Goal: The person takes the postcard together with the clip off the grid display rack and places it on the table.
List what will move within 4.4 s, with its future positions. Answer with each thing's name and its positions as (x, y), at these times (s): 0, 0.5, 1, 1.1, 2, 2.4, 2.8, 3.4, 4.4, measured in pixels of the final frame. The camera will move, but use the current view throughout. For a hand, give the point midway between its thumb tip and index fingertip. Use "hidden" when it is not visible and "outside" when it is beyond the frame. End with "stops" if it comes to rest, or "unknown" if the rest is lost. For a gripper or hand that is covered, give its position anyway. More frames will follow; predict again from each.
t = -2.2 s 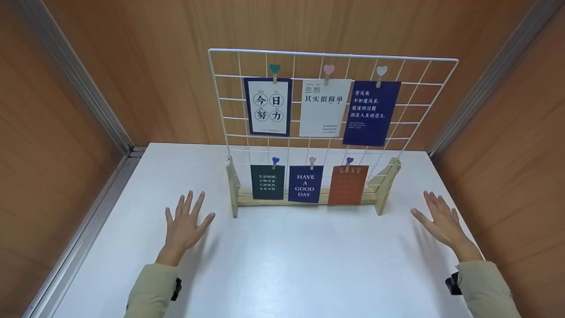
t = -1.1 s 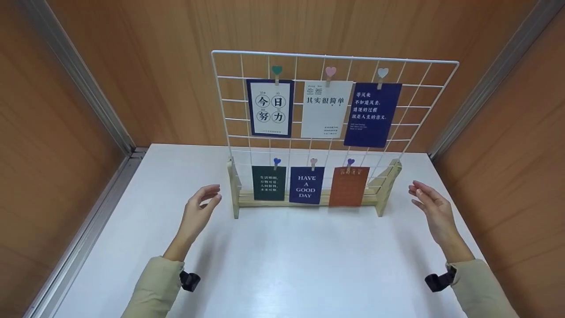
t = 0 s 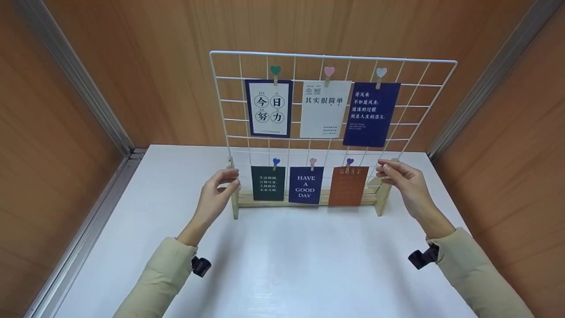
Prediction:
left hand: (234, 176) (237, 172) (237, 167) (237, 166) (239, 155) (238, 149) (242, 138) (245, 131) (247, 129)
right hand: (377, 165) (368, 158) (362, 153) (361, 151) (347, 137) (340, 127) (329, 117) (309, 97) (280, 70)

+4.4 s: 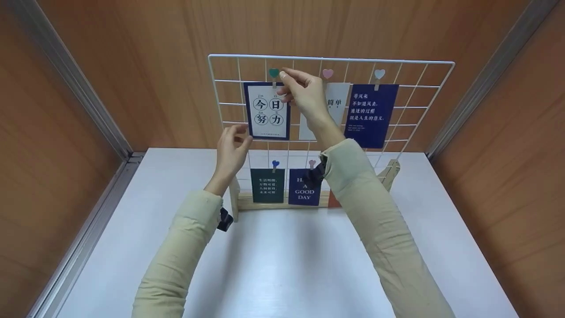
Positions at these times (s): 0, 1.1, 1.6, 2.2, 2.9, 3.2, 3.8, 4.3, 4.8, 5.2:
white postcard with navy border: (267, 111) (269, 112) (267, 113) (266, 118) (264, 125) (262, 130) (262, 137) (264, 148) (264, 156) (264, 162)
wooden clip with green heart: (275, 77) (273, 76) (274, 76) (280, 80) (291, 96) (297, 105) (309, 122) (315, 135) (322, 146) (329, 154)
left hand: (246, 132) (247, 130) (245, 131) (243, 138) (241, 144) (239, 150) (239, 156) (240, 166) (241, 173) (241, 180)
right hand: (279, 73) (270, 71) (270, 69) (276, 73) (288, 91) (293, 99) (306, 117) (311, 130) (319, 141) (325, 151)

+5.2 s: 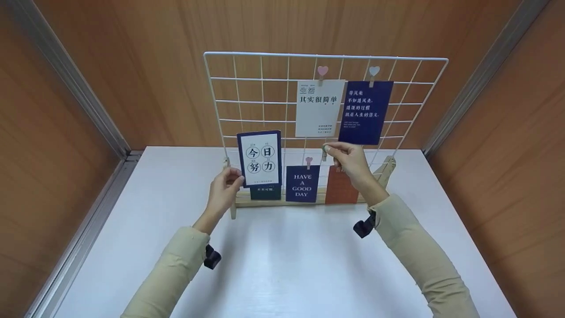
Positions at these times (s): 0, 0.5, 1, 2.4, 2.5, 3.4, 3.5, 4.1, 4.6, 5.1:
white postcard with navy border: (260, 159) (258, 169) (257, 178) (251, 199) (251, 200) (251, 212) (251, 214) (243, 222) (236, 227) (228, 233)
wooden clip with green heart: (325, 151) (334, 165) (344, 174) (363, 191) (364, 191) (370, 202) (371, 202) (379, 208) (385, 212) (393, 217)
left hand: (238, 177) (236, 187) (235, 195) (230, 215) (230, 216) (229, 228) (228, 229) (221, 237) (214, 243) (205, 249)
right hand: (321, 148) (330, 161) (341, 169) (361, 187) (362, 187) (367, 197) (368, 199) (376, 204) (381, 208) (388, 213)

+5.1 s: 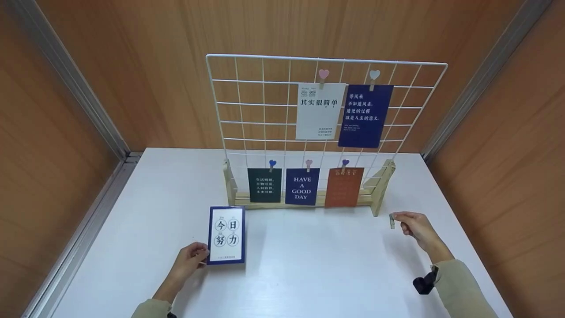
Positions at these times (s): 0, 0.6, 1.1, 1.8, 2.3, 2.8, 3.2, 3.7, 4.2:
white postcard with navy border: (227, 235) (216, 237) (206, 239) (196, 241) (189, 243) (183, 244) (178, 247) stops
wooden clip with green heart: (392, 220) (401, 223) (406, 226) (412, 231) (415, 236) (422, 241) (423, 245) stops
left hand: (204, 251) (192, 253) (183, 255) (173, 258) (165, 259) (160, 260) (155, 263) stops
right hand: (387, 217) (397, 221) (403, 223) (409, 228) (411, 234) (417, 240) (419, 243) stops

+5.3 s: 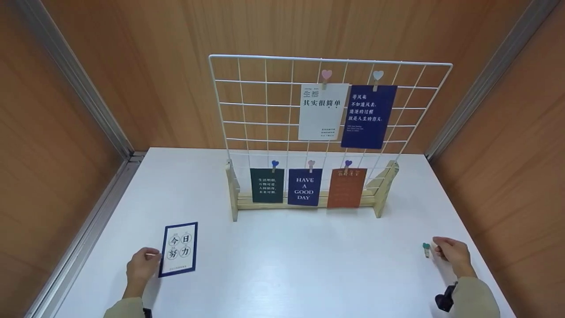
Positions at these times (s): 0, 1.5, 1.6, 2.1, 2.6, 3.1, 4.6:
left hand: (154, 254) (194, 227) (196, 227) (204, 225) (212, 222) (221, 217) (248, 209)
right hand: (430, 240) (410, 221) (407, 221) (395, 218) (390, 216) (385, 212) (366, 200)

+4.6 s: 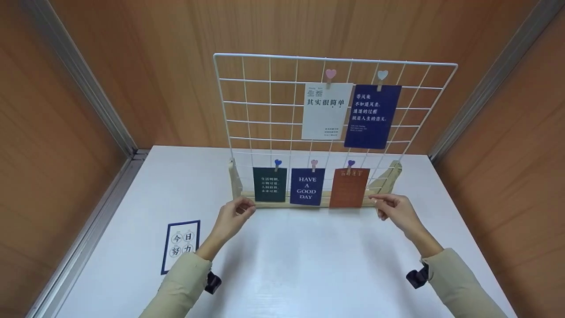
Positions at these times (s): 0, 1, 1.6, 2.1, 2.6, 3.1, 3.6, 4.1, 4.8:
left hand: (250, 208) (262, 194) (270, 182) (273, 172) (277, 163) (284, 154) (292, 146) (296, 141) (298, 135)
right hand: (368, 200) (366, 183) (363, 171) (368, 160) (369, 148) (366, 135) (360, 125) (355, 116) (346, 95)

